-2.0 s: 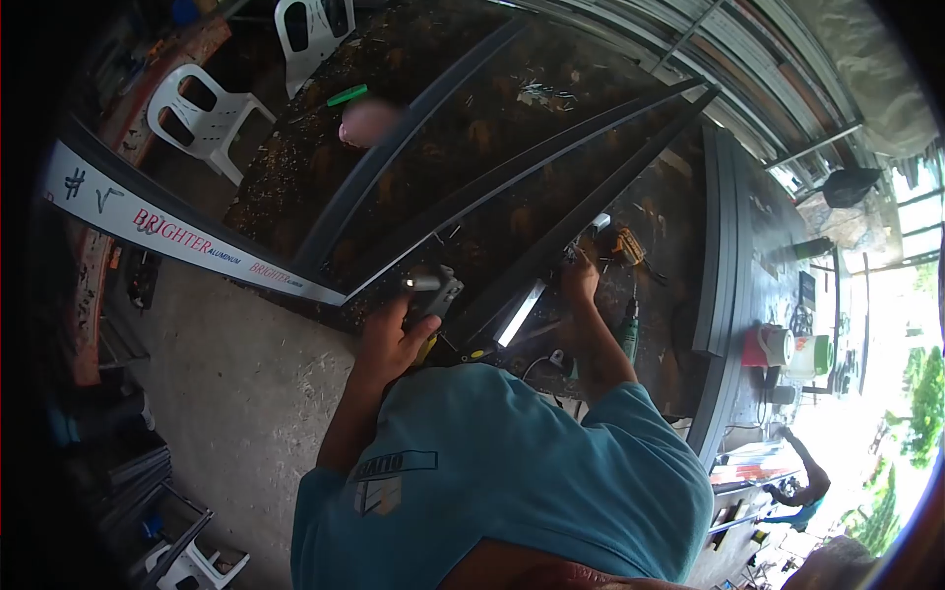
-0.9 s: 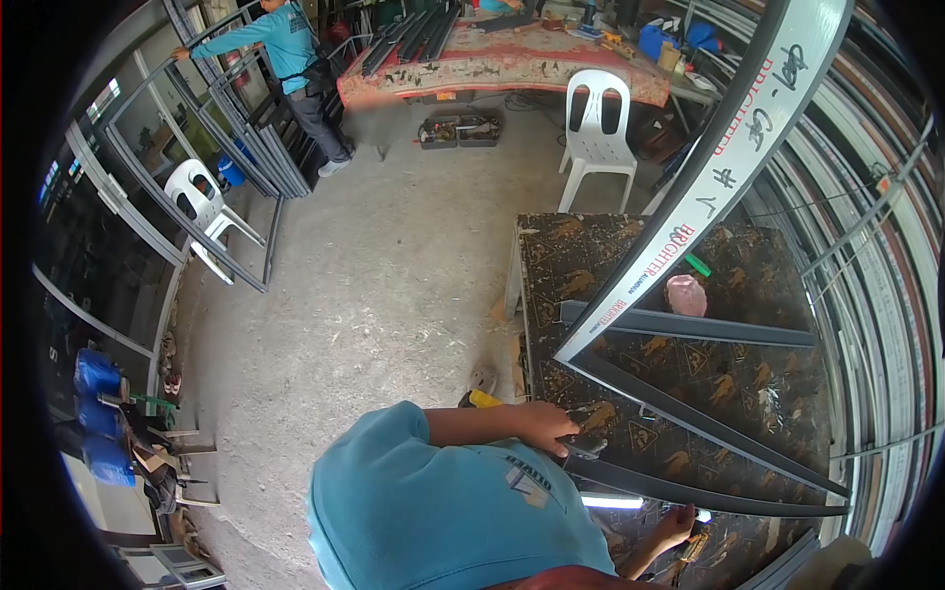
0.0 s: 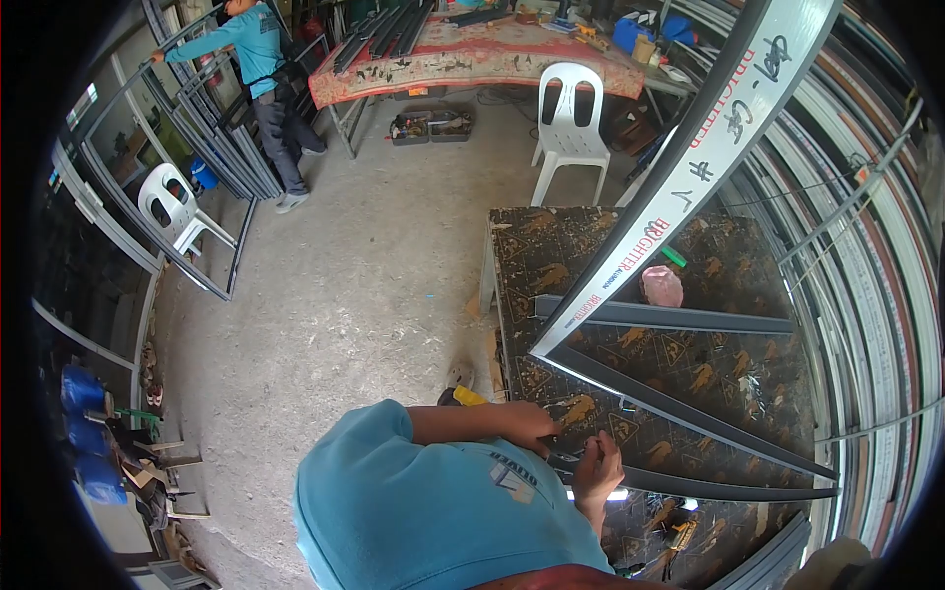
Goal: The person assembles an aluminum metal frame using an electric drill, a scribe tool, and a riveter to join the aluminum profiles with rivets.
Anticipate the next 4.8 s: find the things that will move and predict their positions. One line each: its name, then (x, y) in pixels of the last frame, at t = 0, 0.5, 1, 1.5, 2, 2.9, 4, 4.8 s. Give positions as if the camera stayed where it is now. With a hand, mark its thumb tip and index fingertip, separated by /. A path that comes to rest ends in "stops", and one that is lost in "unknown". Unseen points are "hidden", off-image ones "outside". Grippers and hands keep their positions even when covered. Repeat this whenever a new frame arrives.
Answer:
yellow-handled hand riveter: (524, 429) (523, 430) (626, 430) (627, 411) (578, 402) (567, 397) (542, 404) (539, 402)
left hand: (544, 457)/(547, 438) (548, 455)/(548, 438) (628, 443)/(638, 418) (640, 379)/(640, 385) (582, 378)/(577, 382) (572, 372)/(557, 368) (565, 352)/(526, 339) (563, 350)/(525, 336)
right hand: (594, 443)/(600, 433) (596, 444)/(601, 428) (574, 440)/(604, 412) (597, 459)/(600, 432) (588, 432)/(571, 417) (570, 431)/(563, 412) (534, 412)/(521, 419) (532, 412)/(520, 412)

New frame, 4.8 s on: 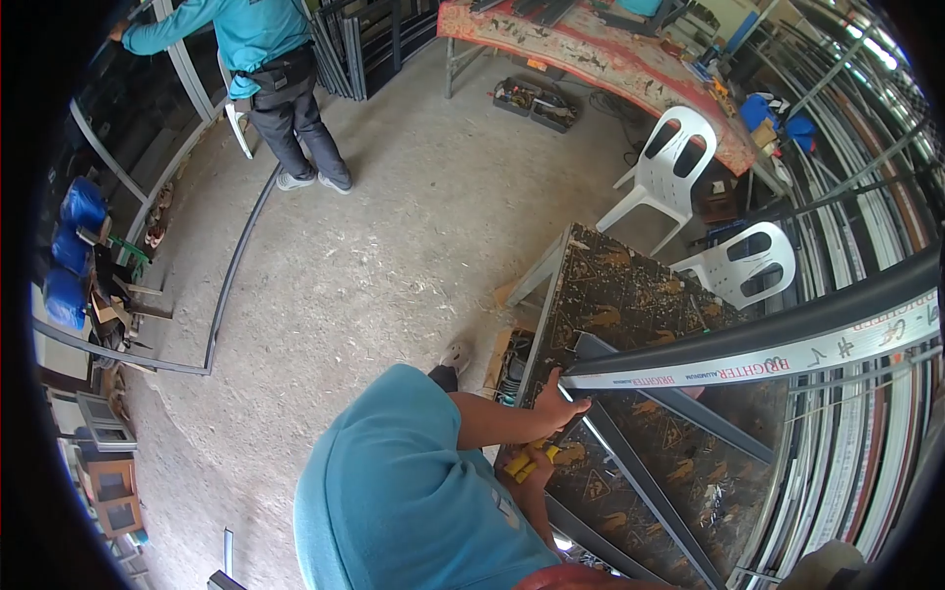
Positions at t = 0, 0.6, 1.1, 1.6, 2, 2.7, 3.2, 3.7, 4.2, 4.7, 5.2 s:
yellow-handled hand riveter: (546, 442) (554, 447) (564, 444) (547, 449) (631, 506) outside outside outside outside outside outside
L-shaped dark aluminum frame: (570, 379) (574, 382) (575, 380) (573, 382) (567, 379) (565, 366) (582, 380) (576, 370) (564, 359) (569, 383) (581, 411)
left hand: (591, 403)/(559, 370) (593, 405)/(561, 372) (590, 401)/(564, 369) (590, 402)/(559, 371) (570, 398)/(561, 376) (590, 424)/(594, 406) (599, 400)/(617, 386) (585, 392)/(609, 381) (560, 386)/(587, 362) (596, 390)/(616, 351) (639, 378)/(648, 355)
right hand: (536, 449)/(523, 444) (539, 455)/(525, 442) (558, 465)/(534, 447) (534, 445)/(526, 438) (606, 506)/(613, 500) outside outside outside outside outside outside

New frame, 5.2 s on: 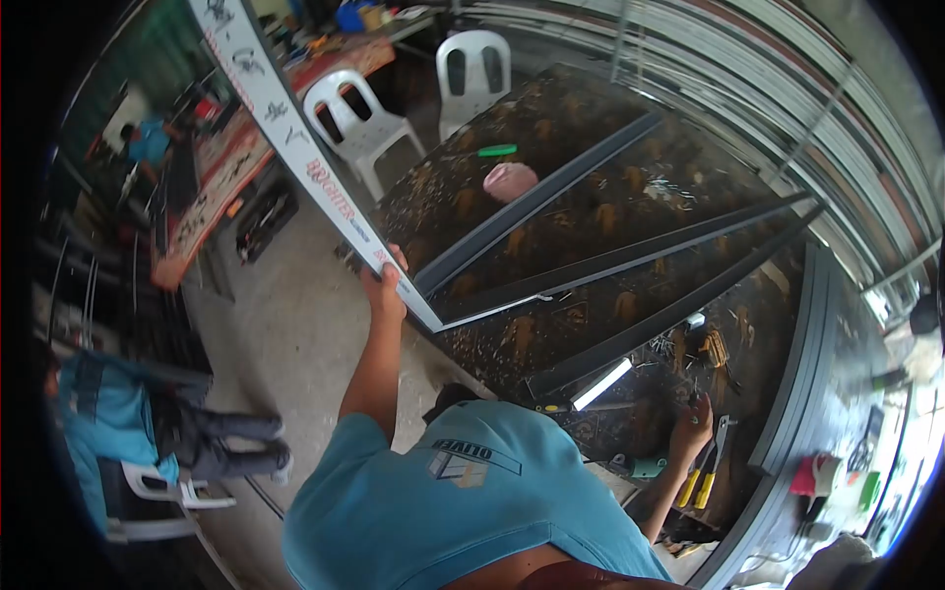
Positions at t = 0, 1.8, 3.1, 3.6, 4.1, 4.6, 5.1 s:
L-shaped dark aluminum frame: (436, 320) (292, 410) (219, 476) (328, 588) outside (371, 559) (449, 582)
left hand: (386, 271)/(392, 248) (158, 566)/(149, 531) (270, 469)/(244, 443) (398, 543)/(387, 517) (377, 333)/(391, 345) (358, 299)/(374, 310) (332, 293)/(359, 291)
right hand: (690, 410)/(706, 395) (307, 320)/(318, 314) (185, 516)/(172, 431) outside unknown

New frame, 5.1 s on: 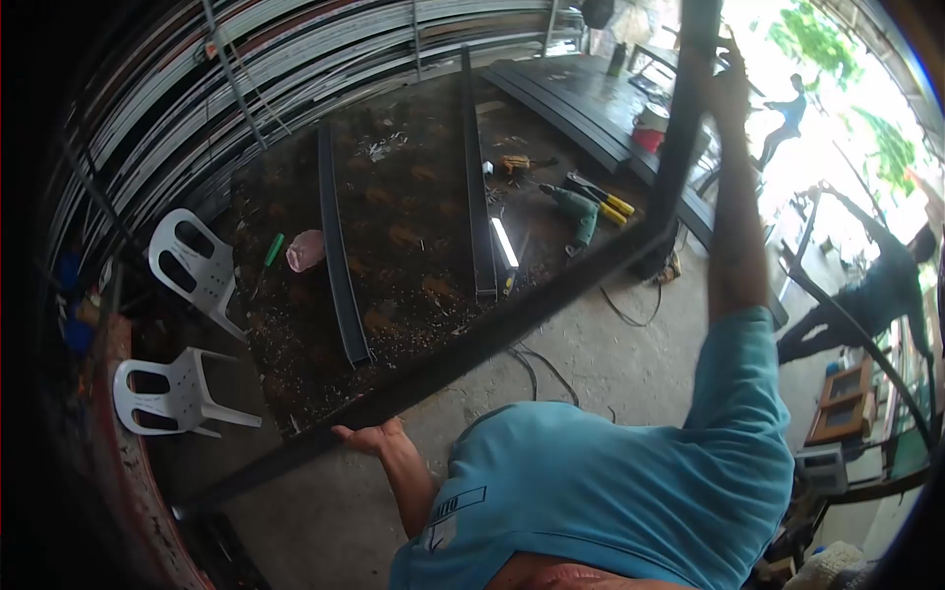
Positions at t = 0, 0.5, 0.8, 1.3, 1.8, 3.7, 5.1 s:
L-shaped dark aluminum frame: (642, 236) (544, 200) (515, 185) (505, 133) (451, 100) (448, 86) (450, 98)
left hand: (333, 427)/(342, 397) (321, 421)/(327, 391) (343, 385)/(353, 363) (386, 407)/(358, 410) (425, 342)/(413, 371) unknown
right hand: (688, 54)/(726, 41) (455, 283)/(443, 291) (456, 249)/(433, 259) (483, 175)/(466, 186) (438, 137)/(436, 143) (443, 182)/(445, 189) (445, 201)/(443, 210)

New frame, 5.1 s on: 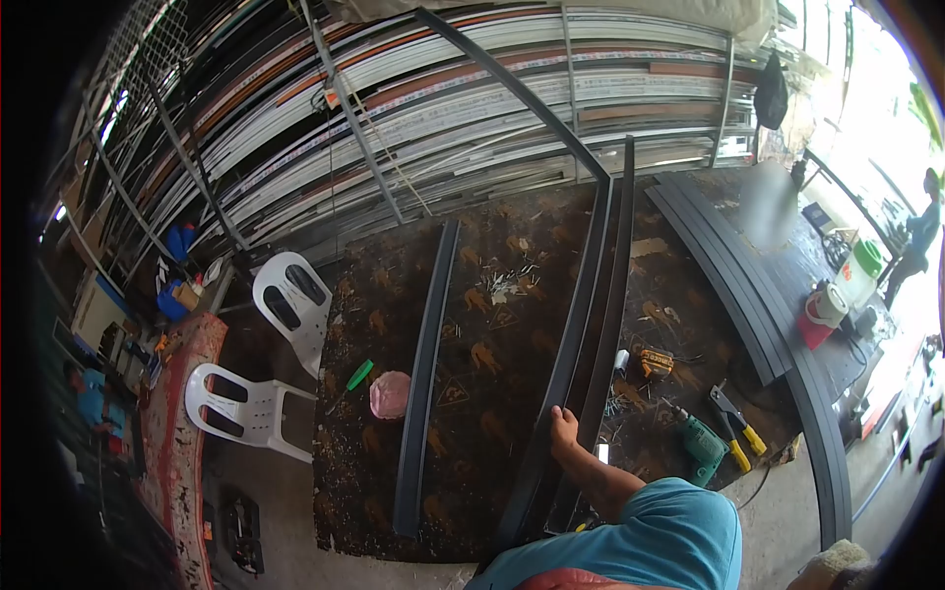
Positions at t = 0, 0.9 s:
L-shaped dark aluminum frame: (594, 258) (590, 236)
right hand: (554, 406)/(549, 413) (556, 375)/(550, 380)

